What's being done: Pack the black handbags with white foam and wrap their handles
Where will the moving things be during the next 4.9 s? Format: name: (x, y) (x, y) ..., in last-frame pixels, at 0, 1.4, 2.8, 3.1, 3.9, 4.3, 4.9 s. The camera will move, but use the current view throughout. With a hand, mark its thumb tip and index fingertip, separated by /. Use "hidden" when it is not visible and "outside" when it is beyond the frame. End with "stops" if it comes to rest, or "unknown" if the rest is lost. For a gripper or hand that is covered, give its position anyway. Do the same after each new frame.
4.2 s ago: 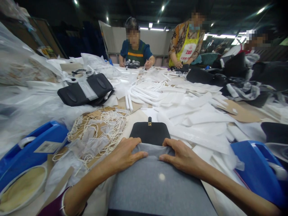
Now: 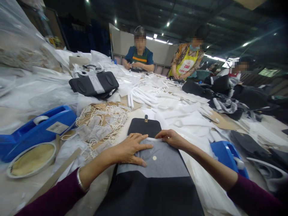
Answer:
black handbag: (151, 174) (154, 199) (158, 196) (158, 203) (157, 198) (153, 188) (153, 195)
translucent white wrapping sheet: (153, 159) (147, 176) (167, 177) (167, 182) (157, 180) (141, 173) (164, 176)
right hand: (163, 141)/(155, 140) (158, 161)/(155, 162) (160, 161)/(158, 159) (160, 167)/(160, 166) (160, 170)/(154, 171) (152, 170)/(147, 169) outside

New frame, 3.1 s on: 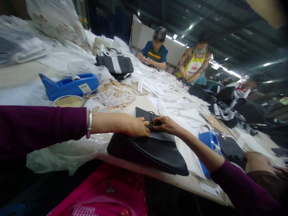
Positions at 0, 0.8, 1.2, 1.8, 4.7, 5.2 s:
black handbag: (149, 146) (149, 144) (147, 140) (147, 141) (146, 133) (144, 129)
translucent white wrapping sheet: (158, 136) (151, 135) (140, 130) (157, 134) hidden hidden
left hand: (140, 134)/(149, 140) (139, 135)/(143, 139) (143, 122)/(150, 125) (145, 128)/(156, 132) (126, 109)/(130, 107) (139, 103)/(140, 101)
right hand: (155, 129)/(155, 128) (154, 132)/(149, 132) (149, 131)/(145, 131) (173, 165)/(171, 158) (166, 124)/(165, 120) (151, 121)/(143, 122)

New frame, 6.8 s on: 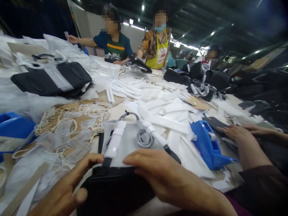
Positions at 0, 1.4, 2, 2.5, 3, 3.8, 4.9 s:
black handbag: (128, 171) (114, 178) (105, 182) (106, 187) (112, 188) (106, 193) (111, 184)
right hand: (145, 165)/(131, 163) (108, 199)/(106, 174) (94, 200)/(96, 181) (90, 200)/(88, 195) (97, 198)/(100, 192) (84, 215)/(77, 196) outside

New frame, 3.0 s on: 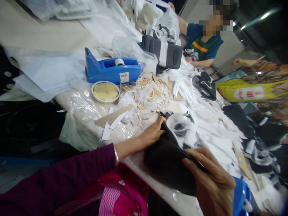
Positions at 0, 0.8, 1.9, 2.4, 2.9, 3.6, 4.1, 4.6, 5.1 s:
black handbag: (178, 157) (167, 154) (175, 154) (179, 159) (181, 161) (174, 160) (169, 162) (170, 162) (175, 159)
left hand: (163, 133)/(167, 125) (166, 129)/(171, 126) (165, 130)/(169, 129) (166, 139)/(170, 126) (170, 137)/(173, 130) (161, 148)/(173, 143) (162, 142)/(168, 141) (166, 142)/(171, 140) (169, 147)/(176, 140)
right hand: (186, 158)/(184, 156) (171, 158)/(168, 144) (151, 164)/(157, 165) (183, 167)/(189, 151) (175, 166)/(170, 152) (179, 166)/(171, 157) (173, 164)/(166, 165) (167, 161)/(169, 170) (161, 165)/(156, 161)

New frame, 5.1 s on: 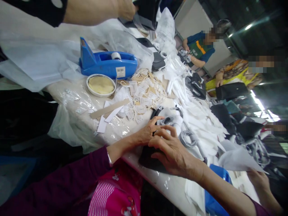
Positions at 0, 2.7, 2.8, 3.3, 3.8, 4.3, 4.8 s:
black handbag: (167, 149) (181, 150) (182, 153) (188, 157) (174, 150) (173, 148) (171, 151)
left hand: (162, 140)/(169, 133) (157, 133)/(155, 127) (159, 135)/(158, 129) (182, 153)/(168, 140) (163, 137)/(153, 129) (161, 134)/(156, 127) (161, 136)/(166, 132)
right hand: (154, 154)/(150, 150) (219, 179)/(212, 151) (215, 177)/(212, 155) (201, 169)/(200, 156) (195, 155)/(196, 150) (189, 148)/(188, 146) (186, 150)/(184, 143)

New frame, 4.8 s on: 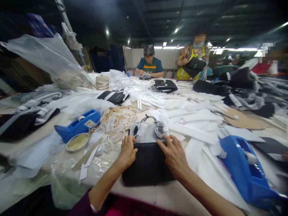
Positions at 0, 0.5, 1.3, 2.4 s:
left hand: (135, 150)/(136, 143) (144, 137)/(138, 131) (136, 130)/(133, 123) (149, 128)/(149, 128)
right hand: (163, 147)/(156, 142) (148, 149)/(142, 150) (149, 149)/(143, 148) (156, 138)/(155, 138)

